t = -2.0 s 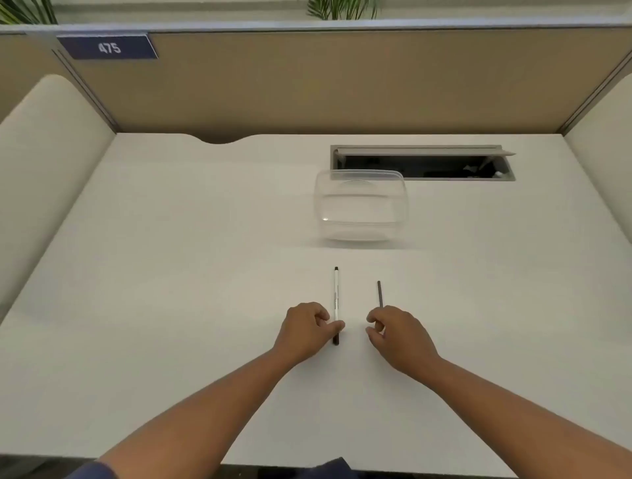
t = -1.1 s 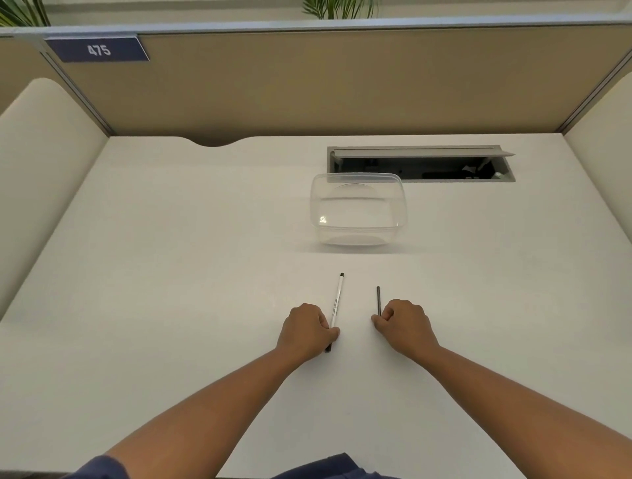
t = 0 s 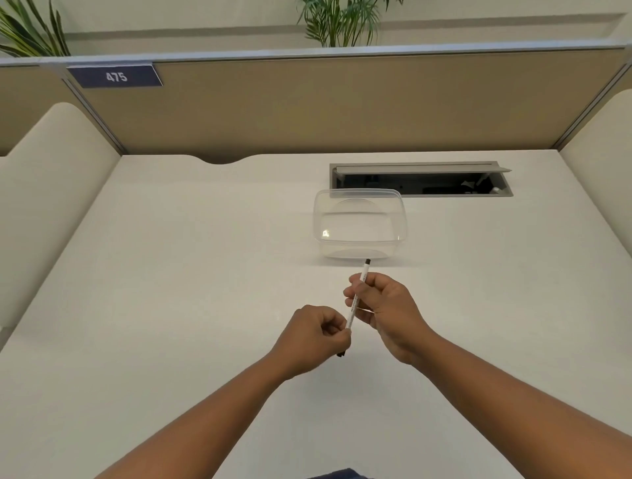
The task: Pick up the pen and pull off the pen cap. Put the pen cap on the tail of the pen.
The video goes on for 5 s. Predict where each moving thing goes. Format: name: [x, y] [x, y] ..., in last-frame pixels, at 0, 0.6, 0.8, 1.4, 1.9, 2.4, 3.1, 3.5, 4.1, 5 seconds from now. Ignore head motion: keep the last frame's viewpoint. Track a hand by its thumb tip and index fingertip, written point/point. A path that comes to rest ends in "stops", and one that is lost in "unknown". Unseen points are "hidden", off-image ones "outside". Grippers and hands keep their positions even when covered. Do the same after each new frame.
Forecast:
white pen with black end: [354, 307] [365, 310] [360, 304] [366, 299] [374, 311] [380, 316] [387, 319] [388, 318] [386, 322] [388, 325]
left hand: [348, 334]/[344, 342] [335, 270]/[344, 267] [331, 277]/[341, 271] [328, 291]/[336, 286] [332, 304]/[339, 303] [329, 310]/[323, 319] [333, 316]/[322, 322] [333, 316]/[320, 320] [332, 320]/[318, 326] [334, 320]/[321, 325]
right hand: [352, 284]/[348, 283] [345, 280]/[333, 296] [345, 283]/[336, 300] [342, 288]/[355, 309] [339, 301]/[348, 317] [340, 306]/[359, 323] [342, 313]/[357, 327] [343, 311]/[359, 326] [343, 313]/[356, 329] [347, 316]/[354, 330]

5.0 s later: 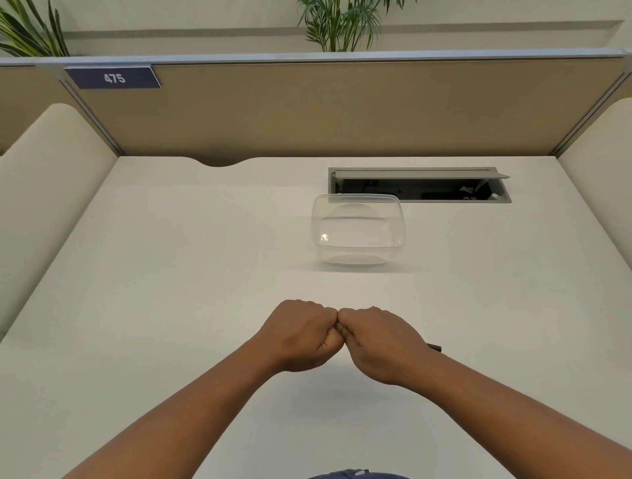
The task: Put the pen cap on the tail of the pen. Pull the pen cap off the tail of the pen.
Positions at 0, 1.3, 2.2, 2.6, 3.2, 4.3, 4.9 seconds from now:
white pen with black end: [385, 334] [340, 344] [301, 321] [305, 321] [308, 323] [313, 325] [349, 330]
left hand: [331, 328]/[318, 333] [348, 305]/[351, 311] [343, 316]/[347, 335] [347, 326]/[352, 333] [351, 332]/[345, 338] [348, 336]/[344, 336] [360, 339]/[349, 349]
right hand: [344, 325]/[351, 340] [342, 317]/[335, 302] [356, 317]/[357, 339] [357, 323]/[356, 348] [359, 331]/[368, 357] [355, 325]/[374, 341] [361, 332]/[378, 339]

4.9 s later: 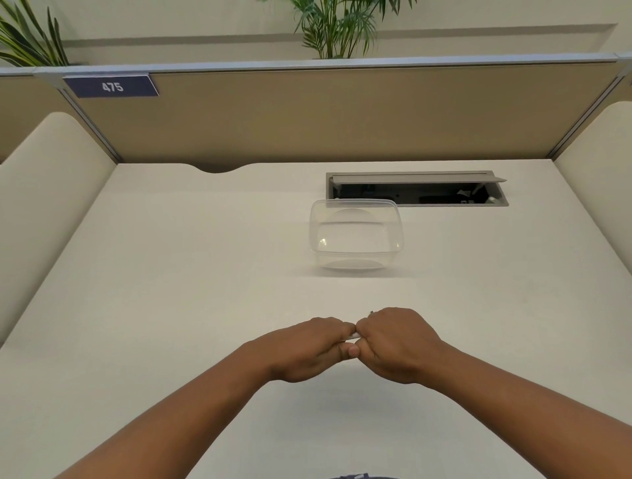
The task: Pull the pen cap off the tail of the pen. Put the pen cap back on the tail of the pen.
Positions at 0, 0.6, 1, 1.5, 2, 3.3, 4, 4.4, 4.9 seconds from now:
white pen with black end: [348, 337] [349, 337] [350, 339] [351, 316] [361, 321] [393, 335] [384, 340] [368, 332] [366, 335]
short black pen cap: hidden hidden hidden [353, 302] [334, 297] hidden hidden hidden hidden
left hand: [358, 346]/[348, 356] [355, 342]/[344, 354] [355, 344]/[337, 354] [353, 311]/[359, 316] [340, 308]/[345, 302] [339, 339]/[327, 346] [336, 329]/[332, 335] [342, 317]/[344, 315] [344, 313]/[349, 313]
right hand: [359, 339]/[377, 345] [359, 338]/[378, 346] [359, 342]/[375, 347] [355, 345]/[351, 343] [350, 321]/[347, 325] [347, 333]/[370, 348] [348, 328]/[370, 347] [355, 322]/[372, 341] [354, 326]/[357, 335]

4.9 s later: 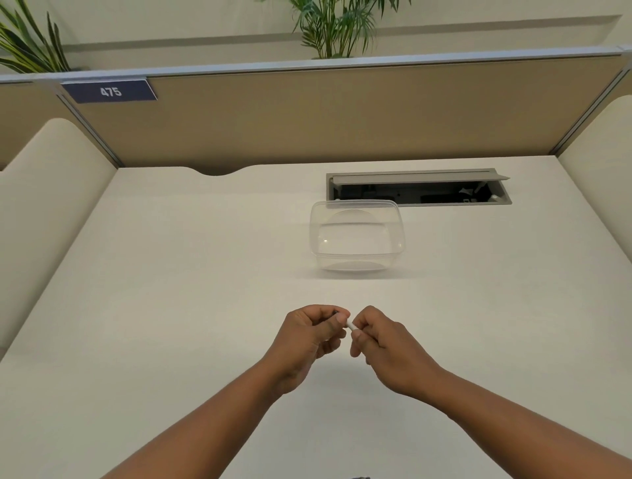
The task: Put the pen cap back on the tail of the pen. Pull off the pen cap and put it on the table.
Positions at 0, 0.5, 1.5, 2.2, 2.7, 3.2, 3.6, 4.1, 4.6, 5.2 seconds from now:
white pen with black end: [367, 340] [362, 361] [317, 325] [318, 330] [315, 326] [316, 327] [310, 332] [323, 351] [334, 348] [360, 326]
short black pen cap: hidden [346, 308] [373, 332] [369, 331] [367, 330] [374, 332] [395, 319] [407, 333] [405, 328] hidden
left hand: [345, 317]/[350, 317] [352, 312]/[366, 320] [357, 329]/[355, 334] [361, 329]/[349, 344] [357, 328]/[341, 339] [357, 330]/[339, 340] [339, 326]/[352, 321] [337, 323]/[345, 320] [337, 321]/[342, 316] [346, 323]/[350, 325]
right hand: [355, 330]/[358, 339] [353, 331]/[353, 336] [370, 320]/[374, 352] [371, 328]/[380, 350] [368, 327]/[368, 340] [370, 336]/[372, 342] [397, 324]/[392, 324] [408, 343]/[409, 340] [399, 334]/[408, 331] [359, 328]/[353, 321]

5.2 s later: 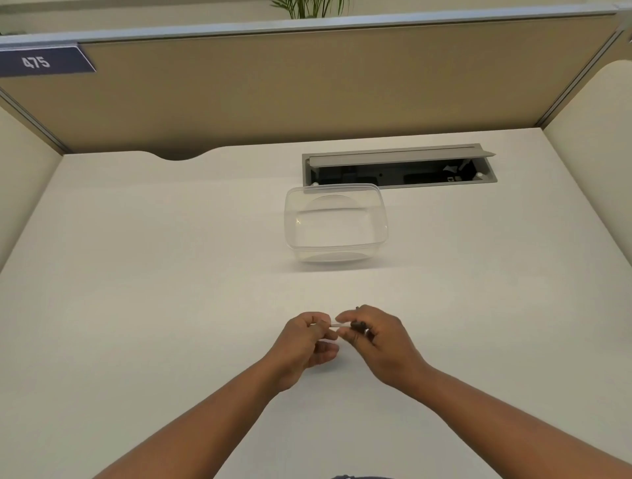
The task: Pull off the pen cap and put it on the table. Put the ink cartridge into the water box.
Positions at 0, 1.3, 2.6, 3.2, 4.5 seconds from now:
white pen with black end: [342, 325] [350, 317] [306, 306] [303, 327] [300, 311]
left hand: [328, 321]/[332, 322] [332, 343]/[325, 310] [332, 321]/[330, 324] [294, 334]/[317, 326] [294, 314]/[318, 295]
right hand: [340, 330]/[334, 322] [346, 310]/[353, 319] [333, 337]/[347, 346] [344, 337]/[357, 348] [346, 224]/[340, 228]

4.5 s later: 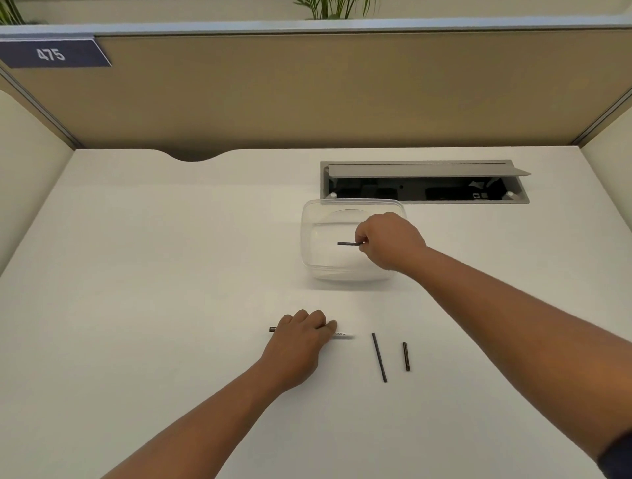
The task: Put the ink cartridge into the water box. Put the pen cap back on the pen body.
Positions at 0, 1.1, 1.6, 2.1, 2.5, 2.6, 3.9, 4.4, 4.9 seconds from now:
white pen with black end: [311, 333] [312, 328] [309, 351] [311, 371] [311, 367] [311, 367] [319, 362] stops
long dark ink cartridge: [379, 358] [379, 358] [383, 366] [383, 375] [377, 366] [378, 360] hidden hidden hidden
blue ink cartridge: [354, 244] [350, 257] stops
left hand: [305, 336]/[332, 316] [309, 329]/[335, 309] [313, 351]/[328, 341] [314, 368]/[329, 354] [317, 365]/[330, 352] [318, 363]/[330, 352] [326, 359]/[337, 357] stops
right hand: [366, 243]/[359, 246] [355, 248]/[351, 247] [378, 354]/[385, 352] [394, 373]/[389, 369] [373, 357]/[376, 356] [372, 345]/[375, 345] [378, 340]/[371, 327] [399, 357]/[416, 355] [407, 363]/[412, 366]

